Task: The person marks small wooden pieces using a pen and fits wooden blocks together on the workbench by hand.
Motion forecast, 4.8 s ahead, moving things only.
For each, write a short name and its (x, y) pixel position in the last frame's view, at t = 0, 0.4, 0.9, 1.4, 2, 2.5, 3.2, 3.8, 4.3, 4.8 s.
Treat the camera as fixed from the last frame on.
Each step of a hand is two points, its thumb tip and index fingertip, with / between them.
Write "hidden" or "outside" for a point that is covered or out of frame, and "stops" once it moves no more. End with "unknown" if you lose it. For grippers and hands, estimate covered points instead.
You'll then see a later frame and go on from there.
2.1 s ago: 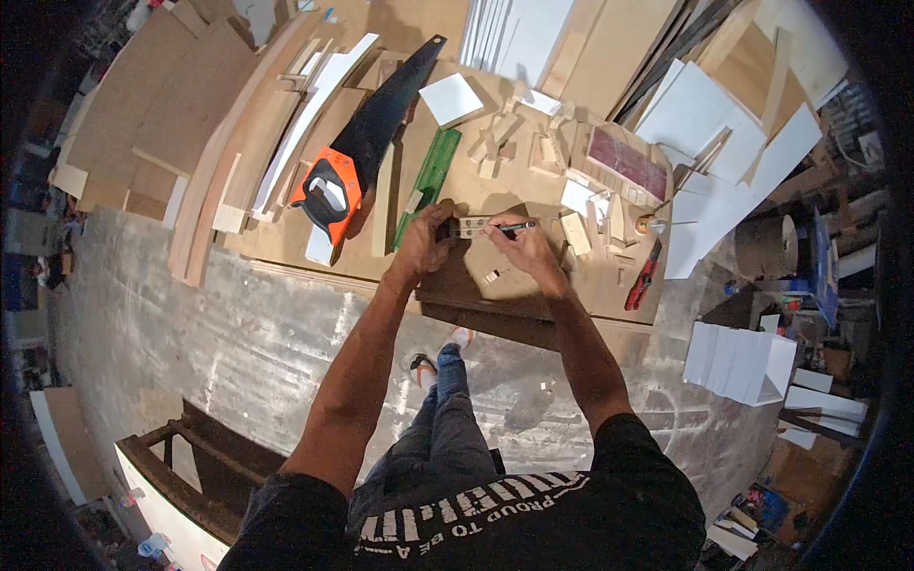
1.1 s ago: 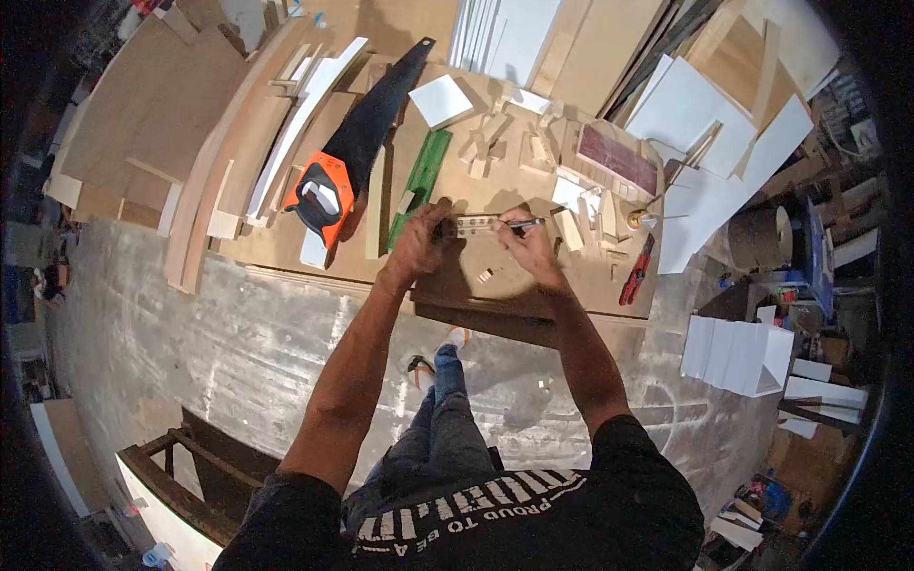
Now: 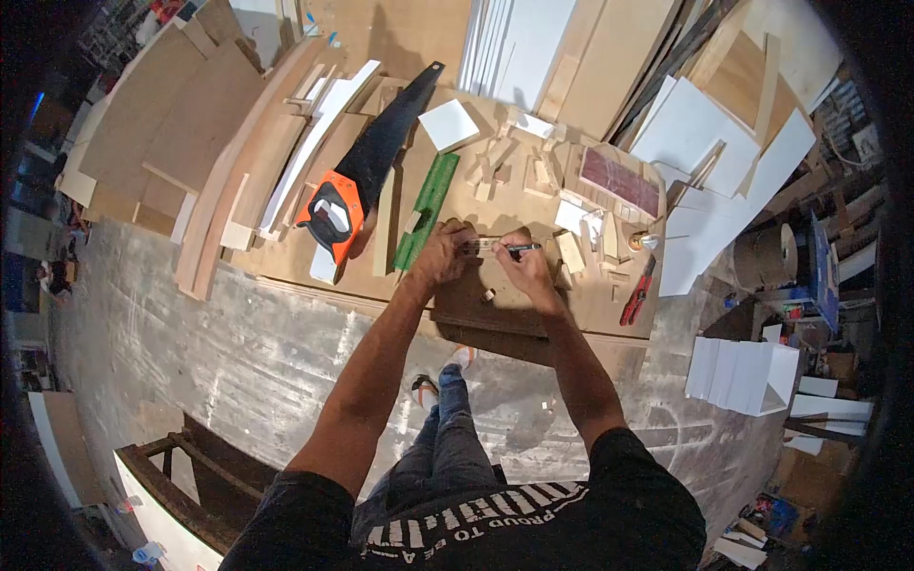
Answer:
black pen: (520, 247) (520, 247) (521, 250) (524, 251) (534, 252) (530, 252) (529, 251) (573, 275) hidden hidden
left hand: (476, 261)/(477, 236) (473, 254)/(477, 238) (471, 258)/(476, 237) (473, 252)/(474, 239) (474, 254)/(473, 239) (473, 255)/(474, 238) (473, 253)/(473, 239) (472, 261)/(475, 240) (455, 260)/(453, 217) (379, 341)/(376, 323)
right hand: (494, 249)/(499, 249) (494, 247)/(499, 249) (494, 250)/(497, 250) (497, 250)/(500, 253) (508, 248)/(510, 250) (503, 249)/(506, 250) (504, 250)/(505, 251) (553, 256)/(545, 257) (597, 372)/(584, 369) (508, 265)/(518, 226)

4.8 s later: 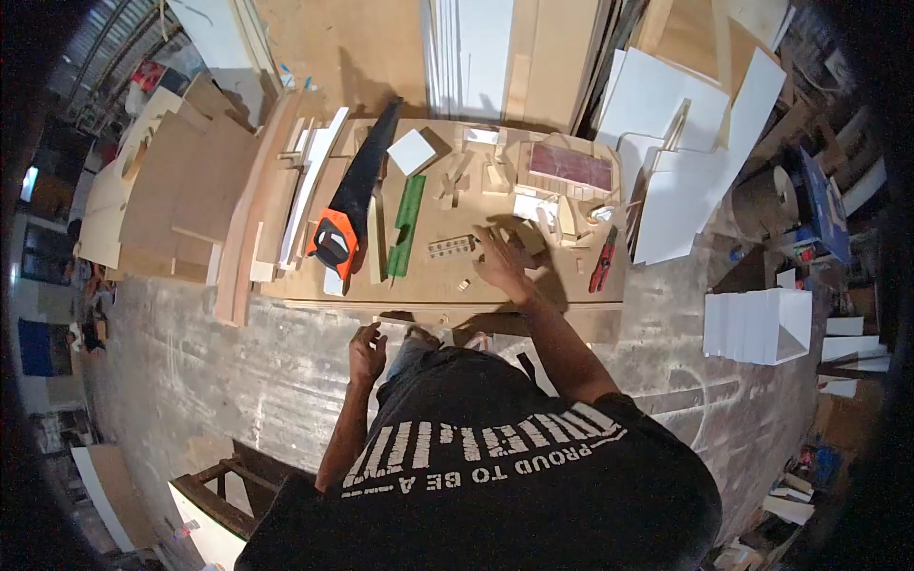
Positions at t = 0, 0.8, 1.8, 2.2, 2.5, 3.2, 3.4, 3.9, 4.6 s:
black pen: hidden (475, 256) (510, 248) (504, 244) (498, 238) (497, 252) (519, 258) (504, 275) (459, 266)
small wooden strip with pen marks: (451, 250) (455, 239) (481, 234) (483, 232) (480, 222) (471, 238) (466, 244) (455, 240) (449, 237)
small wooden strip with pen marks: (450, 241) (462, 234) (490, 232) (492, 231) (489, 220) (486, 236) (502, 240) (486, 240) (486, 240)
left hand: (383, 335)/(379, 321) (384, 275)/(388, 266) (477, 230)/(478, 222) (477, 228)/(476, 224) (480, 226)/(480, 222) (473, 240)/(464, 237) (459, 235)/(453, 221) (435, 256)/(437, 242) (432, 253)/(433, 242)
right hand: (477, 259)/(479, 226) (463, 261)/(479, 247) (495, 242)/(501, 242) (491, 235)/(498, 235) (481, 233)/(493, 229) (488, 242)/(496, 239) (506, 248)/(507, 257) (492, 262)/(489, 259) (446, 255)/(450, 256)

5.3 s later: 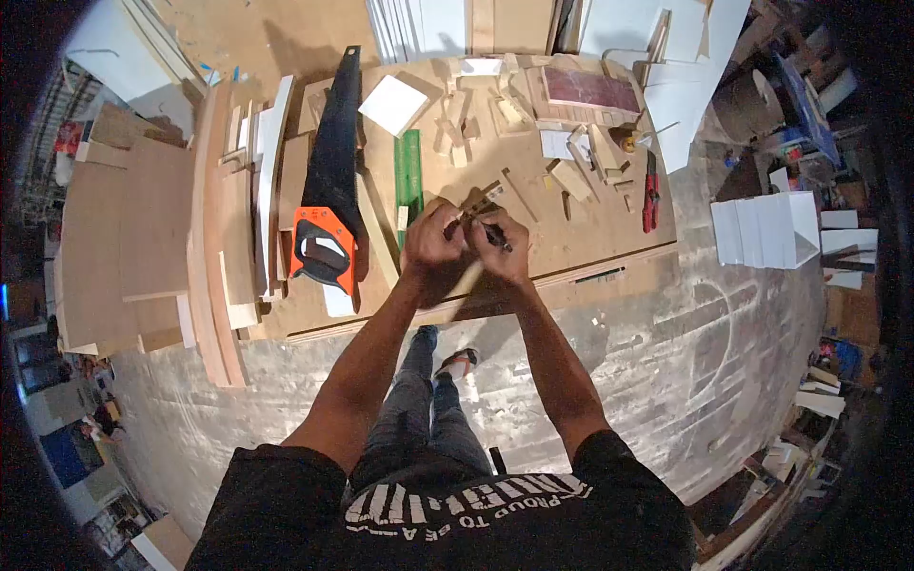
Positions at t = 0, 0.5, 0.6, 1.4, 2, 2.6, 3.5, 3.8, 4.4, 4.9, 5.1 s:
black pen: (496, 236) (497, 234) (505, 218) (494, 222) (496, 221) (517, 215) (495, 229) (499, 227) (492, 230) (493, 230) (504, 225)
small wooden strip with pen marks: (480, 198) (471, 212) (467, 214) (459, 215) (460, 215) (472, 213) (481, 204) stops
right hand: (476, 227)/(478, 221) (478, 221)/(482, 215) (478, 212)/(481, 208) (471, 217)/(477, 219) (469, 219)/(473, 216) (487, 207)/(489, 210) (472, 221)/(474, 219) (473, 220)/(475, 217) (476, 220)/(475, 218) (477, 216)/(477, 216) (486, 213)/(486, 212)

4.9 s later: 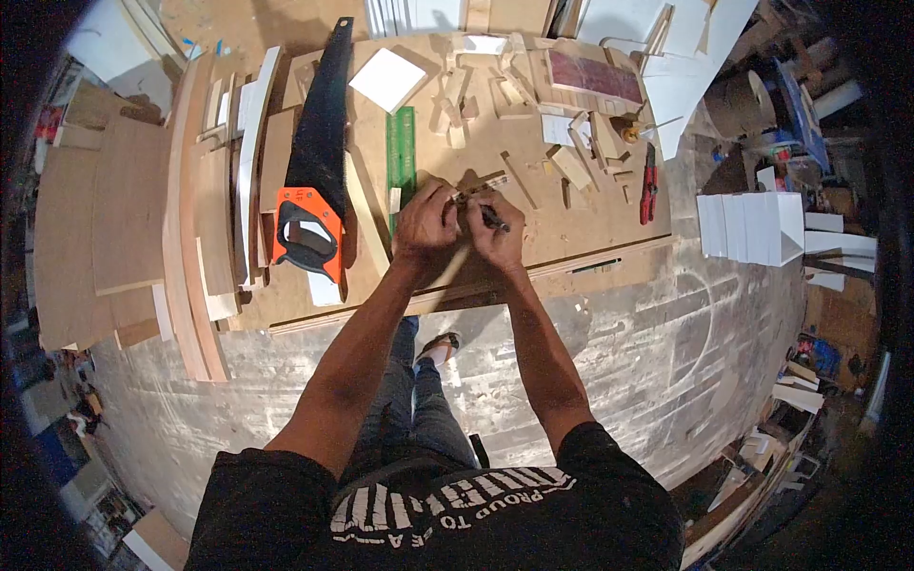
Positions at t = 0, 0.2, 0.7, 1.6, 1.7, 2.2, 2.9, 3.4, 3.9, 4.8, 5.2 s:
black pen: (493, 217) (505, 212) (507, 211) (523, 208) (515, 210) (525, 207) (551, 205) (547, 204) (510, 220) (527, 221) (502, 223)
right hand: (477, 201)/(476, 201) (486, 198)/(486, 197) (487, 193)/(489, 197) (507, 189)/(506, 195) (501, 190)/(501, 196) (512, 188)/(509, 195) (528, 189)/(528, 187) (523, 187)/(522, 189) (483, 211)/(485, 206) (500, 206)/(501, 203) (480, 211)/(484, 209)

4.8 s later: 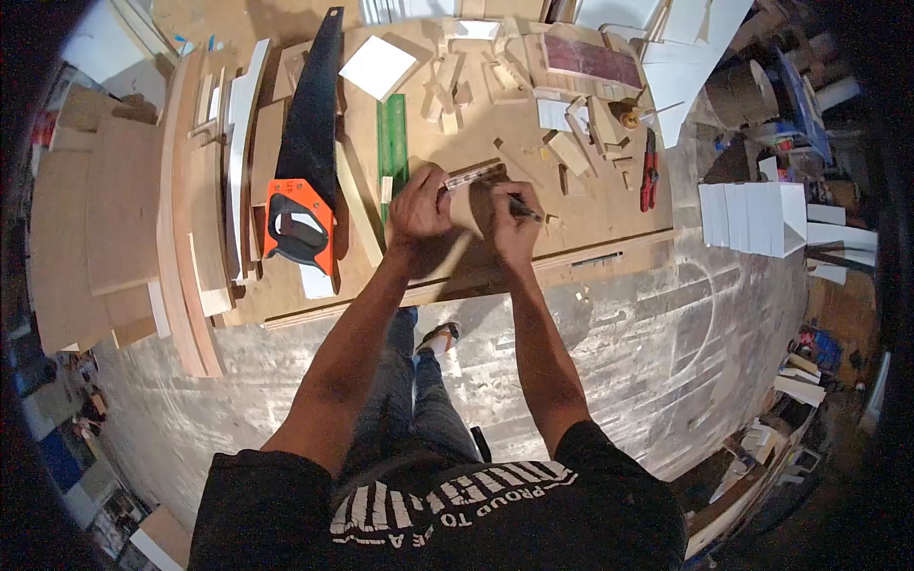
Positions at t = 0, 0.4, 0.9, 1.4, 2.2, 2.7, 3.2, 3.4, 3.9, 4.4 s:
black pen: (523, 208) (497, 211) (492, 213) (496, 213) (503, 209) (514, 203) (525, 197) (529, 197) (508, 211) (488, 214)
right hand: (494, 193)/(496, 190) (474, 199)/(478, 197) (471, 199)/(474, 199) (475, 200)/(478, 199) (484, 189)/(486, 194) (497, 183)/(498, 191) (512, 177)/(510, 183) (513, 174)/(514, 182) (483, 195)/(484, 195) (466, 199)/(469, 200)

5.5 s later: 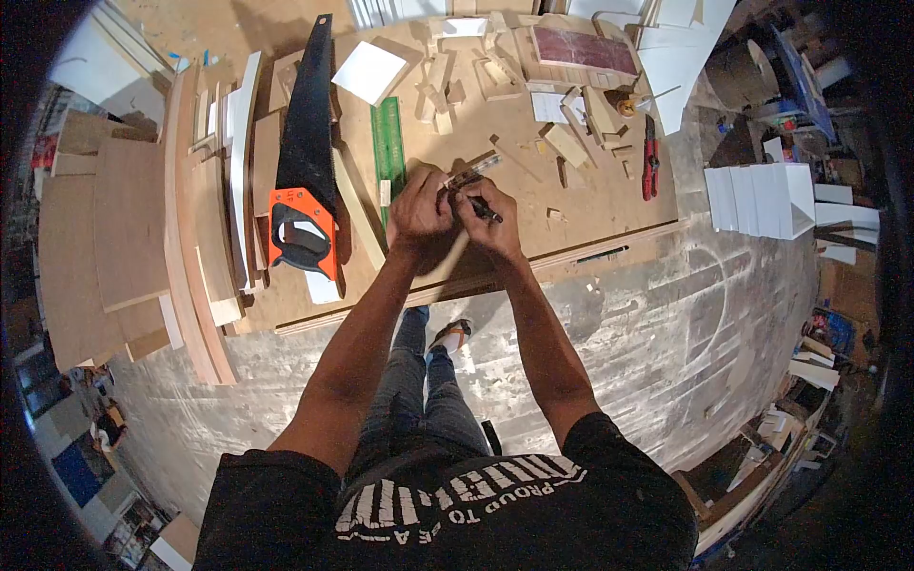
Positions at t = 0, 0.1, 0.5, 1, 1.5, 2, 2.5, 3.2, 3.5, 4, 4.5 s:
black pen: (484, 208) (485, 208) (483, 208) (573, 217) (550, 226) (522, 235) (539, 238) (552, 237) (512, 236) (495, 242) (492, 248)
small wooden strip with pen marks: (517, 158) (517, 158) (517, 158) (517, 158) (498, 185) (478, 212) (495, 229) (499, 218) (487, 218) stops
left hand: (442, 194)/(443, 175) (443, 195)/(444, 176) (443, 193)/(445, 175) (440, 191)/(440, 168) (430, 186)/(431, 164) (444, 219)/(458, 202) (461, 229)/(463, 224) (473, 238)/(468, 219) (468, 232)/(462, 212) (464, 228)/(461, 216) (462, 228)/(461, 216)
right hand: (460, 198)/(464, 195) (462, 199)/(466, 196) (460, 196)/(464, 194) (558, 188)/(557, 178) (532, 212)/(528, 187) (505, 234)/(500, 206) (526, 232)/(525, 212) (532, 223)/(531, 218) (492, 228)/(496, 224) (477, 235)/(480, 229) (472, 240)/(474, 235)

